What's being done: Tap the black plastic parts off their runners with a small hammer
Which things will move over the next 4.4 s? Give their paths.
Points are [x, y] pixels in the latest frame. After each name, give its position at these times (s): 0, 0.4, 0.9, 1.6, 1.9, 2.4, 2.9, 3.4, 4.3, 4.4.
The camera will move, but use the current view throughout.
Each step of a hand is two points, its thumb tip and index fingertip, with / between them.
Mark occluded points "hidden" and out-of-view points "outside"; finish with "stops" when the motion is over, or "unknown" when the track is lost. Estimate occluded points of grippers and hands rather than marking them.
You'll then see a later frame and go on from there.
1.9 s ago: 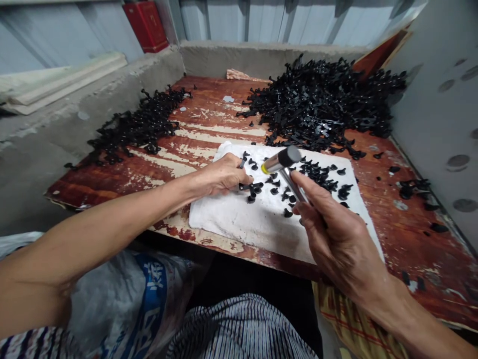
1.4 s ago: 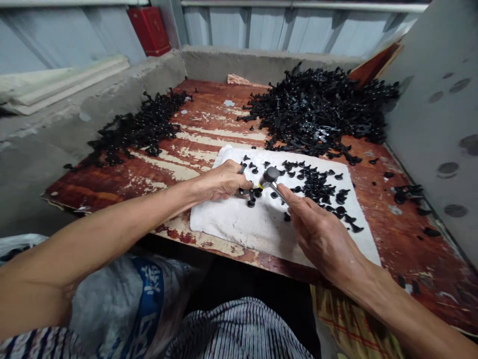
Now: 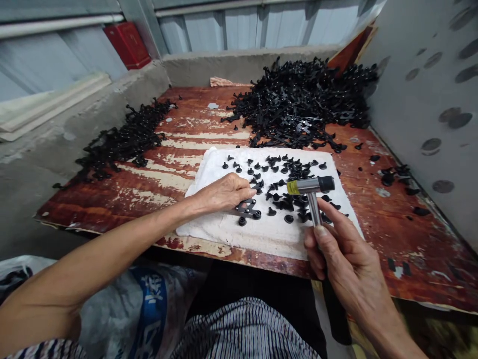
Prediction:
small hammer with yellow and black tips: [315, 214] [315, 214] [315, 214] [315, 213] [315, 214] [305, 204] [283, 183] [275, 189] [301, 190] [294, 195]
right hand: [317, 228]/[315, 200] [315, 227]/[312, 199] [315, 228]/[314, 200] [317, 227]/[315, 199] [314, 227]/[314, 198] [308, 221]/[297, 189] [302, 211]/[282, 179] [295, 212]/[275, 184] [288, 203]/[296, 212] [280, 208]/[285, 214]

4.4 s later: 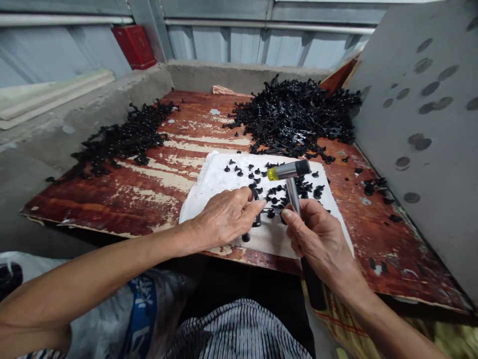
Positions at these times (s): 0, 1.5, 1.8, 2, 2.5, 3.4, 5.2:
small hammer with yellow and black tips: [294, 198] [325, 249] [325, 248] [324, 249] [327, 247] [333, 229] hidden
branched black plastic runner: [253, 212] [268, 234] [267, 234] [267, 234] [268, 234] [268, 234] hidden
left hand: [264, 202]/[249, 214] [271, 227]/[260, 234] [272, 228]/[259, 234] [272, 228]/[259, 234] [269, 227]/[257, 231] [272, 227]/[257, 231] [273, 133]/[269, 132]
right hand: [282, 209]/[286, 215] [324, 264]/[314, 246] [324, 263]/[313, 247] [324, 264]/[314, 246] [327, 264]/[319, 234] [333, 256]/[327, 211] unknown

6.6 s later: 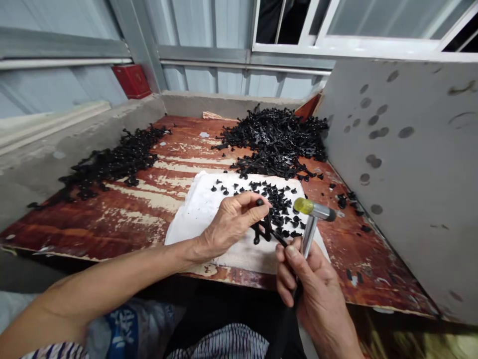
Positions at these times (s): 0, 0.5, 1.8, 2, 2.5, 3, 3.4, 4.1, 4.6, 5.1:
small hammer with yellow and black tips: [308, 239] [279, 258] [268, 232] [274, 233] [271, 234] stops
branched black plastic runner: [264, 225] [253, 234] [236, 248] [206, 209] [202, 195] stops
left hand: [272, 206]/[269, 210] [258, 223]/[254, 227] [236, 233]/[231, 247] [209, 200]/[206, 209] [203, 188]/[201, 194] stops
right hand: [286, 244]/[290, 251] [260, 256]/[263, 264] [256, 240]/[256, 237] [258, 240]/[259, 235] [256, 240]/[257, 238] stops

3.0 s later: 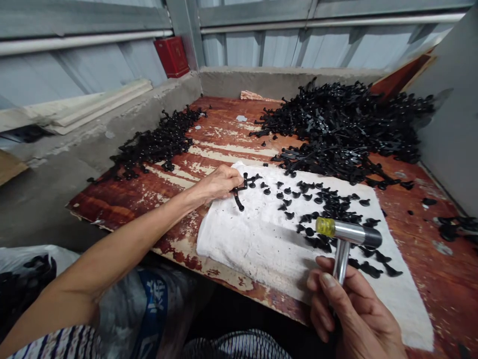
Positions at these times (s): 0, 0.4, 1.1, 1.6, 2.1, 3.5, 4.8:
small hammer with yellow and black tips: [341, 264] [341, 264] [341, 264] [341, 264] [341, 264] [298, 204] [276, 170]
right hand: [320, 265]/[314, 260] [320, 266]/[313, 261] [319, 265]/[314, 261] [320, 266]/[314, 260] [319, 266]/[314, 261] [298, 224]/[289, 191] [286, 187]/[269, 167]

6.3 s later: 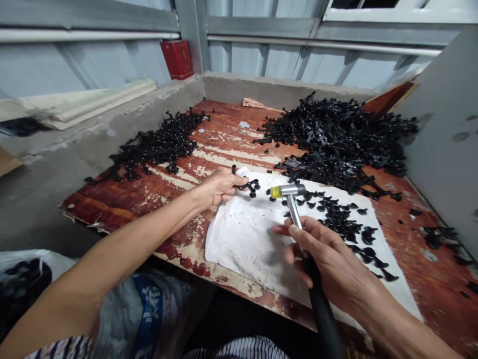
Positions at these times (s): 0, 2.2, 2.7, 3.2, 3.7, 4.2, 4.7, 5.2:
small hammer with yellow and black tips: [294, 214] hidden [278, 178] [284, 192] [310, 219] [300, 247] [300, 248] [305, 241]
branched black plastic runner: [246, 184] [251, 185] [251, 185] [251, 201] stops
left hand: [247, 182]/[245, 182] [252, 182]/[250, 180] [252, 184]/[250, 182] [253, 188]/[251, 191] [259, 194]/[257, 200] [260, 195]/[258, 200] [260, 194]/[258, 200] [257, 194]/[253, 200]

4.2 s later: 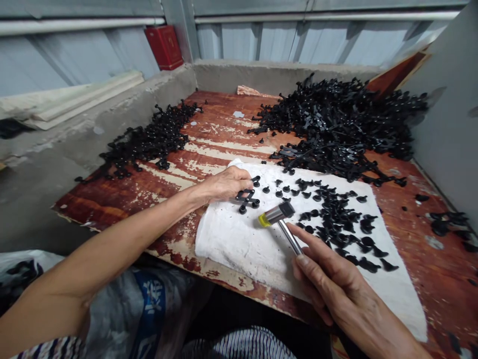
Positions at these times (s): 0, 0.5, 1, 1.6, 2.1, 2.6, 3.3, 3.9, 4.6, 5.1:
small hammer with yellow and black tips: [291, 239] [291, 240] [295, 233] [272, 179] [281, 172] [270, 177] [298, 188] [292, 202] [304, 227] [311, 230]
branched black plastic runner: [246, 197] [247, 197] [243, 196] [245, 197] [245, 196] [244, 197] [262, 207] [252, 209] [260, 198] [262, 200]
left hand: [251, 187]/[249, 192] [251, 186]/[248, 193] [248, 187]/[243, 192] [249, 185]/[244, 191] [248, 187]/[242, 192] [247, 187]/[241, 193] [253, 184]/[241, 201] [259, 191]/[256, 201] [264, 184]/[257, 192] [262, 191]/[260, 194]
right hand: [297, 252]/[285, 226] [297, 253]/[285, 226] [303, 246]/[287, 217] [288, 197]/[271, 168] [292, 194]/[275, 166] [288, 195]/[271, 174] [283, 198]/[291, 205] [279, 212]/[283, 222] [299, 239]/[294, 252] [303, 239]/[297, 251]

